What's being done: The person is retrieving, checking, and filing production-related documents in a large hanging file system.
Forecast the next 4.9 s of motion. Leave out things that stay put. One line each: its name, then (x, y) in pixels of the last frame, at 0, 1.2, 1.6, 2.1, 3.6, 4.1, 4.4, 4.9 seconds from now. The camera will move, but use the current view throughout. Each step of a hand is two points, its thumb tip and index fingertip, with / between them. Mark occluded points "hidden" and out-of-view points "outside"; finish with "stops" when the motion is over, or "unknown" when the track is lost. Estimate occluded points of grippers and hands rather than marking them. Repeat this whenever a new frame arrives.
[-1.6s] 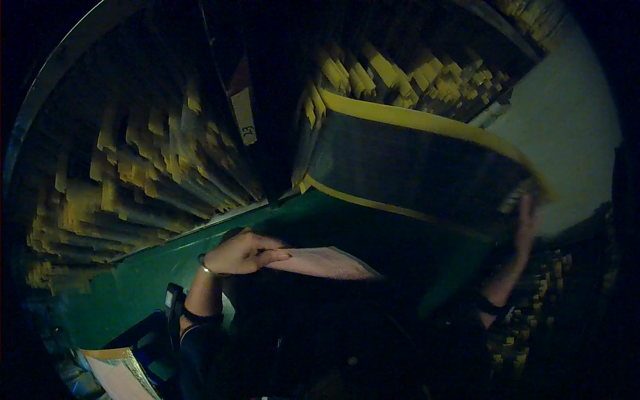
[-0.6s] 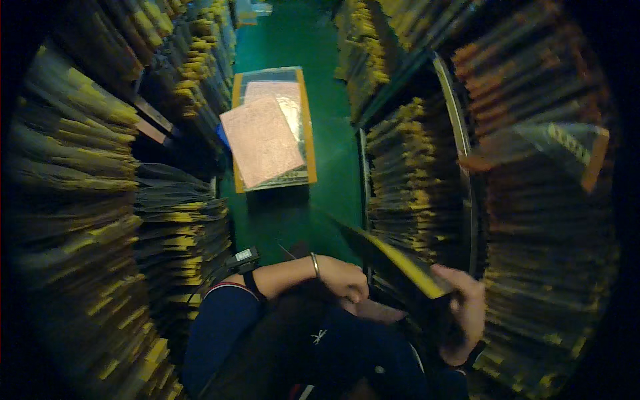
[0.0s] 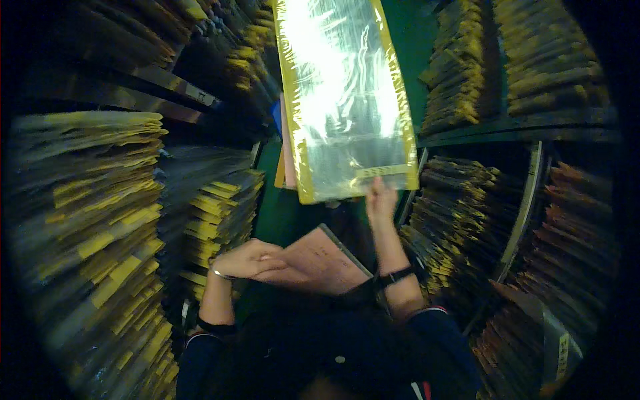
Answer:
yellow-edged clear film sleeve: (345, 100) (325, 125) (322, 86) (330, 131) (284, 116) (286, 87) (287, 88) (275, 60)
single pink production form: (315, 265) (355, 176) (369, 168) (329, 250) (369, 155) hidden hidden hidden
bunch of pink production forms: (286, 145) hidden hidden hidden (277, 135) (272, 202) (277, 198) (288, 185)
left hand: (285, 268)/(285, 266) (288, 199)/(298, 178) (291, 191)/(292, 186) (296, 181)/(295, 179) (260, 172)/(257, 173) (253, 247)/(252, 243) (259, 245)/(259, 240) (265, 237)/(264, 230)
right hand: (377, 181)/(389, 174) (373, 218)/(376, 212) (391, 227)/(394, 219) (367, 271)/(364, 264) (362, 205)/(356, 203) (331, 204)/(325, 206) (340, 206)/(333, 208) (353, 196)/(343, 197)

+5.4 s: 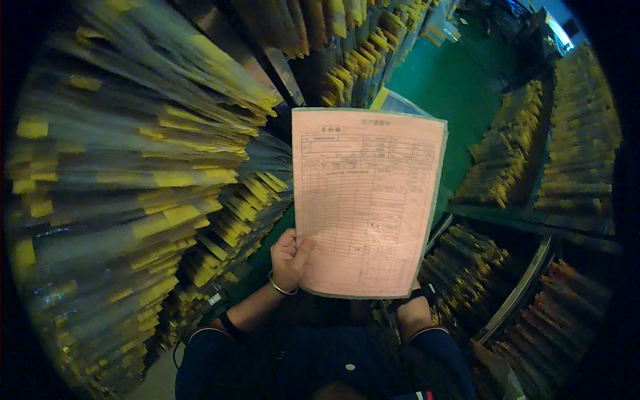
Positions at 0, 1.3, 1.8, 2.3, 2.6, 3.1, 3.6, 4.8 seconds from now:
yellow-edged clear film sleeve: (398, 102) hidden hidden hidden (387, 142) (394, 165) (428, 141) (513, 15)
bunch of pink production forms: (364, 202) (385, 173) (384, 160) (389, 164) (372, 193) (402, 227) (473, 152) (543, 13)
orange-edged clear film sleeve: (436, 146) (436, 146) (436, 146) (436, 146) (436, 146) (460, 168) (523, 88) hidden
left hand: (309, 240)/(309, 235) (319, 225)/(318, 217) (326, 210)/(324, 202) (328, 195)/(321, 181) (334, 192)/(310, 172) (353, 230)/(357, 232) (419, 162)/(421, 164) (517, 23)/(515, 21)
right hand: (402, 207)/(389, 202) (463, 198)/(437, 162) (449, 200)/(428, 174) (418, 187)/(411, 185) (383, 217)/(389, 217) (426, 232)/(434, 223) (490, 143)/(496, 133) (547, 16)/(548, 14)

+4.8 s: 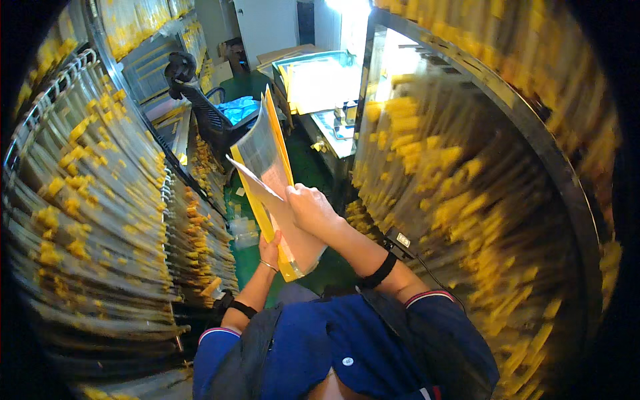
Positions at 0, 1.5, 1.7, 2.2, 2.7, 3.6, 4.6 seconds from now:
yellow-edged clear film sleeve: (265, 215) (286, 97) (287, 95) (305, 95) (321, 94) stops
single pink production form: hidden (288, 101) (288, 101) (308, 101) (324, 100) stops
bunch of pink production forms: (290, 220) (329, 90) (331, 90) (340, 64) (304, 45) (307, 173) (350, 219)
orange-edged clear film sleeve: (272, 155) (333, 107) (335, 108) (345, 79) stops
black office chair with blue cloth: (220, 118) (220, 118) (220, 118) (220, 118) (217, 110) (223, 128) (233, 162)
left hand: (280, 231)/(275, 225) (266, 106)/(265, 104) (267, 105)/(266, 103) (288, 101)/(287, 100) (265, 126)/(260, 116) (237, 167)/(237, 159) (231, 228)/(236, 216)
right hand: (298, 208)/(295, 200) (343, 89)/(351, 88) (346, 88)/(352, 86) (353, 59)/(352, 59) (317, 51)/(317, 47) (329, 197)/(328, 181) (385, 249)/(380, 234)

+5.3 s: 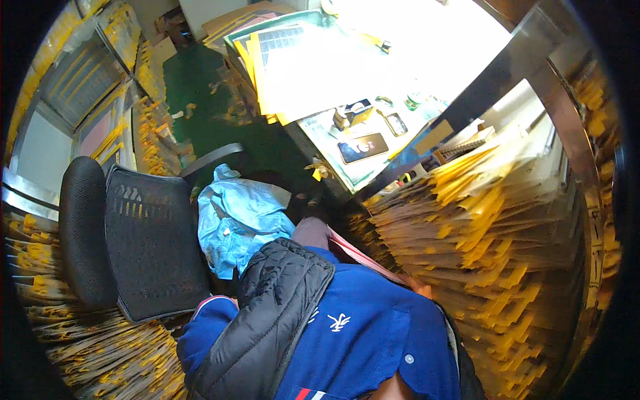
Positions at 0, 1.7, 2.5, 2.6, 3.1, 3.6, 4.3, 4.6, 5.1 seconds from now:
yellow-edged clear film sleeve: (305, 68) (305, 68) (294, 58) (296, 61) stops
single pink production form: (312, 78) (312, 78) (296, 69) (298, 73) (299, 70) stops
bunch of pink production forms: (365, 260) hidden (281, 235) (281, 226) (266, 191) (135, 207) (156, 217) (162, 211) (218, 271)
black office chair with blue cloth: (195, 235) hidden (218, 65) (218, 65) (218, 65) (218, 65) (211, 188) (216, 198) (257, 249)
left hand: (241, 291)/(241, 291) (205, 120)/(209, 121) (244, 71)/(269, 56) (244, 82)/(270, 72) unknown
right hand: (402, 277)/(393, 268) (363, 240)/(360, 237) (304, 247)/(309, 254) (283, 246)/(295, 255) (197, 212)/(209, 223) (117, 189)/(117, 195) (118, 215)/(120, 219) (127, 202)/(128, 208) (170, 288)/(170, 296)

